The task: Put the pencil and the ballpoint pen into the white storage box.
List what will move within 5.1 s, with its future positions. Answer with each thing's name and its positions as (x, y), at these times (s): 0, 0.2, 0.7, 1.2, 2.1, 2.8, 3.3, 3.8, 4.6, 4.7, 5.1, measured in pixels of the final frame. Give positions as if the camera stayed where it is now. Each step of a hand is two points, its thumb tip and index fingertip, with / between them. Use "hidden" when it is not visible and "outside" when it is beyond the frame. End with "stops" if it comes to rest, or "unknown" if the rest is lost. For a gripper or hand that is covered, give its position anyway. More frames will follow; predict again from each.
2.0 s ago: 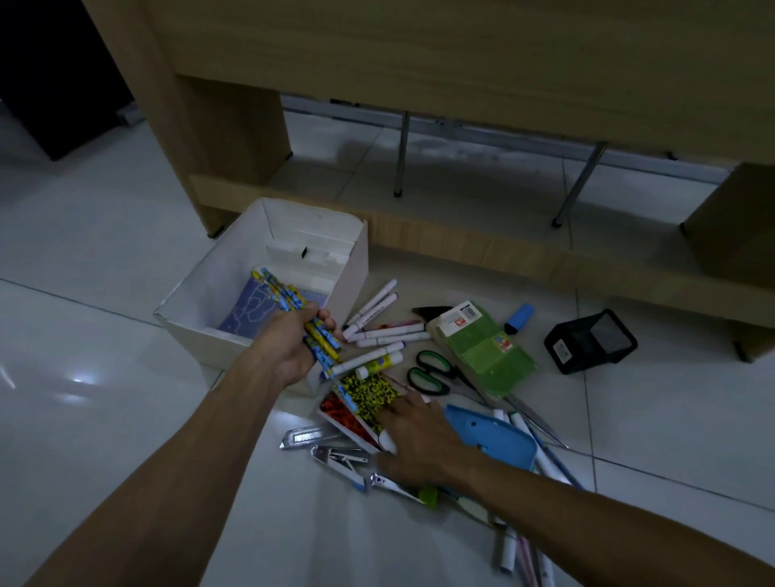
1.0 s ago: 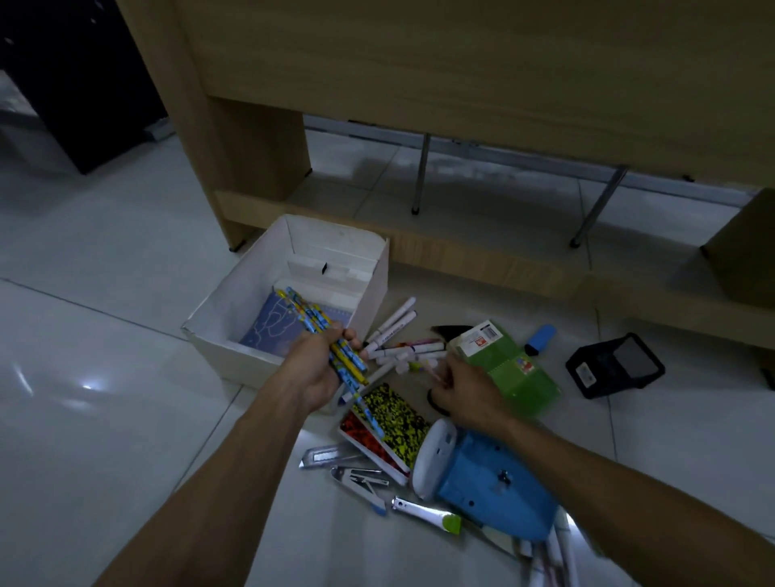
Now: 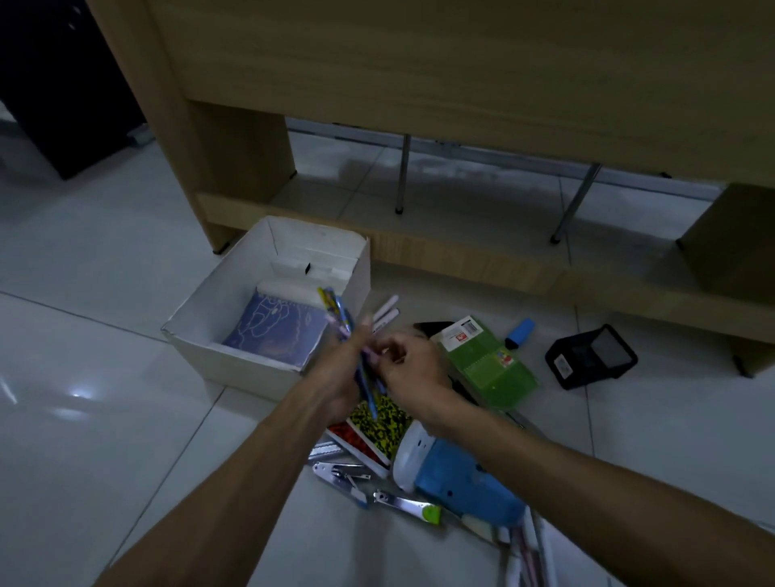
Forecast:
bunch of colorful pencils: (352, 349) (360, 355) (350, 361) (346, 371) (391, 386) (388, 400) (387, 399) (399, 394) (389, 392) (390, 391) (379, 375)
blue and cream hole puncher: (467, 484) (467, 484) (462, 491) (451, 488) stops
pink pencil: (528, 559) (528, 559) (528, 559) (528, 559) (528, 559) outside (520, 453) (440, 391) hidden hidden hidden
blue pencil: (631, 535) (631, 535) (631, 535) (631, 535) (631, 535) (631, 535) (631, 535) (631, 535) (585, 483) (573, 453) hidden
left hand: (371, 325)/(382, 333) (381, 341)/(391, 345) (366, 355)/(369, 354) (363, 361)/(363, 356) (403, 352)/(423, 365) (405, 389)/(407, 401) (404, 397)/(406, 388) (414, 360)/(423, 375) (404, 386)/(411, 392) (402, 388)/(411, 391) (402, 352)/(418, 367)
right hand: (371, 349)/(364, 349) (397, 345)/(398, 356) (454, 434)/(465, 451) (466, 430)/(465, 414) (397, 363)/(399, 361) (498, 544)/(505, 534) (507, 391)/(515, 398) (422, 337)/(443, 344) (550, 472)/(569, 462) (534, 435)/(559, 432) (393, 383)/(392, 390)

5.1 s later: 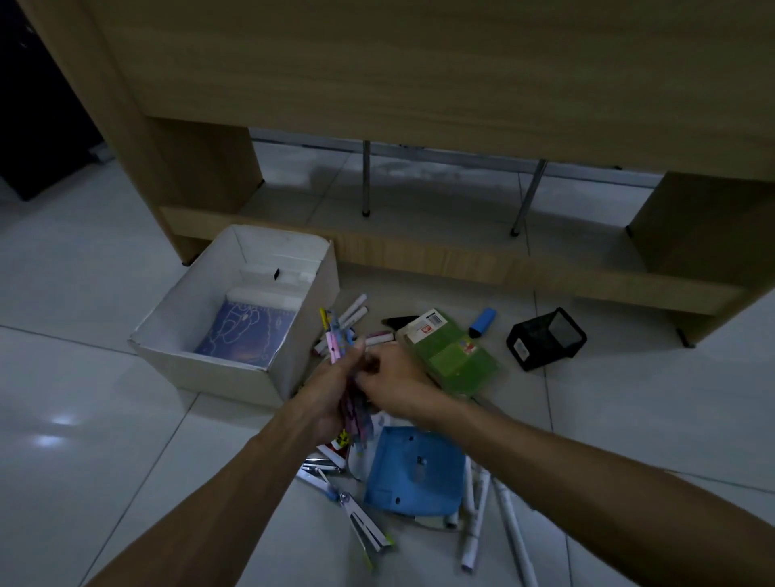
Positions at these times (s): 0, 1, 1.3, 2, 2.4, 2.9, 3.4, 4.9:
bunch of colorful pencils: (341, 368) (270, 322) (264, 333) (268, 332) (285, 333) (273, 319) (261, 308) (286, 286)
pink patterned pencil: (369, 333) (369, 333) (358, 334) (356, 301) (355, 277) (300, 330) hidden hidden
left hand: (362, 344)/(379, 358) (289, 309)/(289, 318) (282, 311)/(281, 322) (283, 310)/(280, 321) (298, 319)/(300, 323) (286, 299)/(296, 308) (277, 292)/(280, 299) (278, 268)/(275, 268)
right hand: (353, 373)/(352, 379) (381, 331)/(381, 333) (379, 325)/(381, 339) (378, 319)/(382, 324) (387, 283)/(375, 281) (313, 318)/(319, 310) (318, 296)/(304, 295) (301, 297)/(298, 297)

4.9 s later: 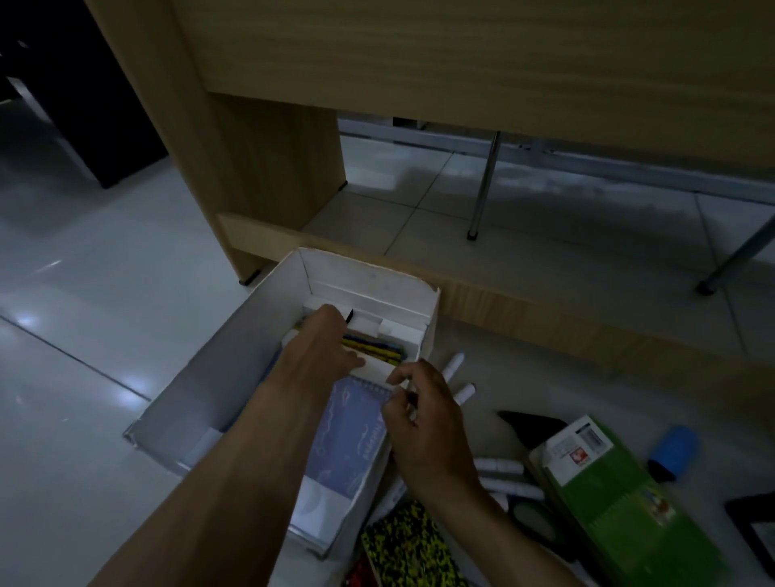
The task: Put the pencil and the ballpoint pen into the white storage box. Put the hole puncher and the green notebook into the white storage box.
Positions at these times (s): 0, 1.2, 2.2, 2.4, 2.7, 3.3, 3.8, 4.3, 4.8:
bunch of colorful pencils: (363, 346) (348, 352) stops
left hand: (356, 322)/(351, 321) (383, 357)/(399, 366) outside outside outside (507, 535)/outside (633, 578)/(592, 577) (509, 521)/(478, 541) (486, 476)/(465, 485)
right hand: (390, 391)/(385, 390) (394, 382)/(372, 375) outside/(624, 577) outside outside outside/(624, 586) (651, 578)/(624, 566) outside outside

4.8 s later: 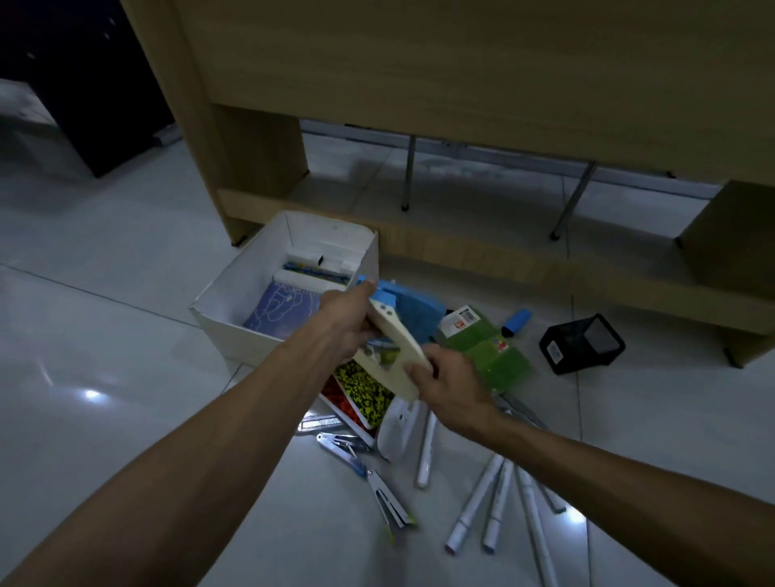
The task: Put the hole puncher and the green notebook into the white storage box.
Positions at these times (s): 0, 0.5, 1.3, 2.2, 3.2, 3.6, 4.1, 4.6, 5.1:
blue and cream hole puncher: (400, 327) (370, 271) (301, 294) (291, 317) (294, 311) (294, 309) (304, 277) (373, 234) (430, 329)
left hand: (380, 279)/(377, 297) (369, 219)/(357, 253) (296, 253)/(290, 262) (281, 282)/(282, 281) (286, 283)/(287, 277) (280, 274)/(282, 266) (288, 235)/(296, 228) (372, 228)/(372, 201) (438, 306)/(435, 286)
right hand: (406, 361)/(406, 370) (374, 226)/(364, 240) (324, 306)/(340, 308) (325, 305)/(338, 315) (326, 305)/(338, 315) (326, 305)/(338, 315) (338, 297)/(344, 304) (422, 207)/(387, 238) (439, 290)/(430, 297)

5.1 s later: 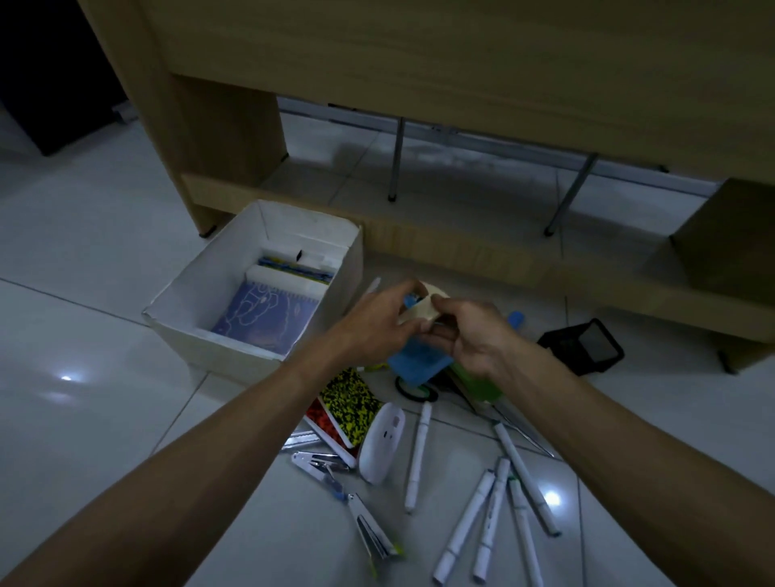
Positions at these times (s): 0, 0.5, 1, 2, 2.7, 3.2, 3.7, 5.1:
blue and cream hole puncher: (420, 339) (416, 361) (417, 366) (387, 343) stops
green notebook: (477, 382) (474, 358) (477, 315) (264, 281) (270, 305) (256, 291) (261, 270) (260, 307)
left hand: (431, 318)/(427, 293) (422, 340)/(419, 320) (428, 360)/(419, 337) (264, 285)/(269, 277) (276, 315)/(276, 308) (267, 288)/(263, 292) (254, 249)/(268, 262) (253, 305)/(248, 306)
right hand: (432, 298)/(421, 306) (475, 376)/(509, 378) (498, 313)/(501, 311) (296, 320)/(322, 318) (298, 323)/(315, 325) (296, 323)/(318, 317) (297, 273)/(300, 281) (295, 334)/(294, 319)

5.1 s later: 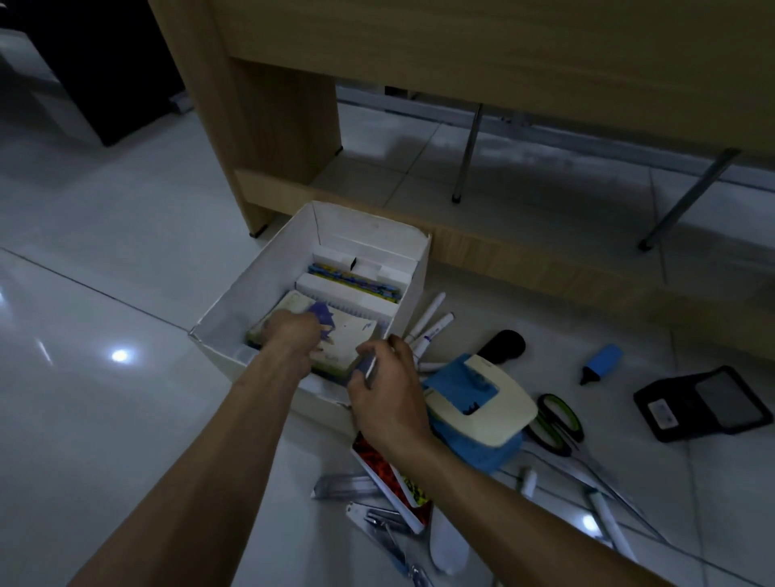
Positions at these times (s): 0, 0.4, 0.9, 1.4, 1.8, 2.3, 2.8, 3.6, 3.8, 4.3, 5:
blue and cream hole puncher: (477, 409) (477, 409) (477, 409) (477, 409) (480, 428) (512, 388) (464, 338) (323, 333) stops
green notebook: (320, 333) (316, 334) (316, 334) (319, 354) (321, 419) stops
left hand: (308, 323)/(301, 322) (347, 374)/(347, 378) (350, 375)/(363, 351) (342, 330)/(358, 323) (389, 356)/(387, 335) (466, 374)/(443, 333) (466, 305)/(441, 318) (330, 318)/(320, 328) (322, 324)/(315, 332) (316, 314)/(311, 296) (314, 308)/(312, 289)
right hand: (358, 368)/(356, 348) (356, 365)/(357, 339) (362, 376)/(358, 352) (393, 372)/(395, 335) (489, 399)/(496, 406) (528, 321)/(518, 324) (436, 233)/(426, 242) (346, 389)/(363, 393) (344, 392)/(359, 416) (340, 391)/(370, 377) (345, 391)/(370, 398)

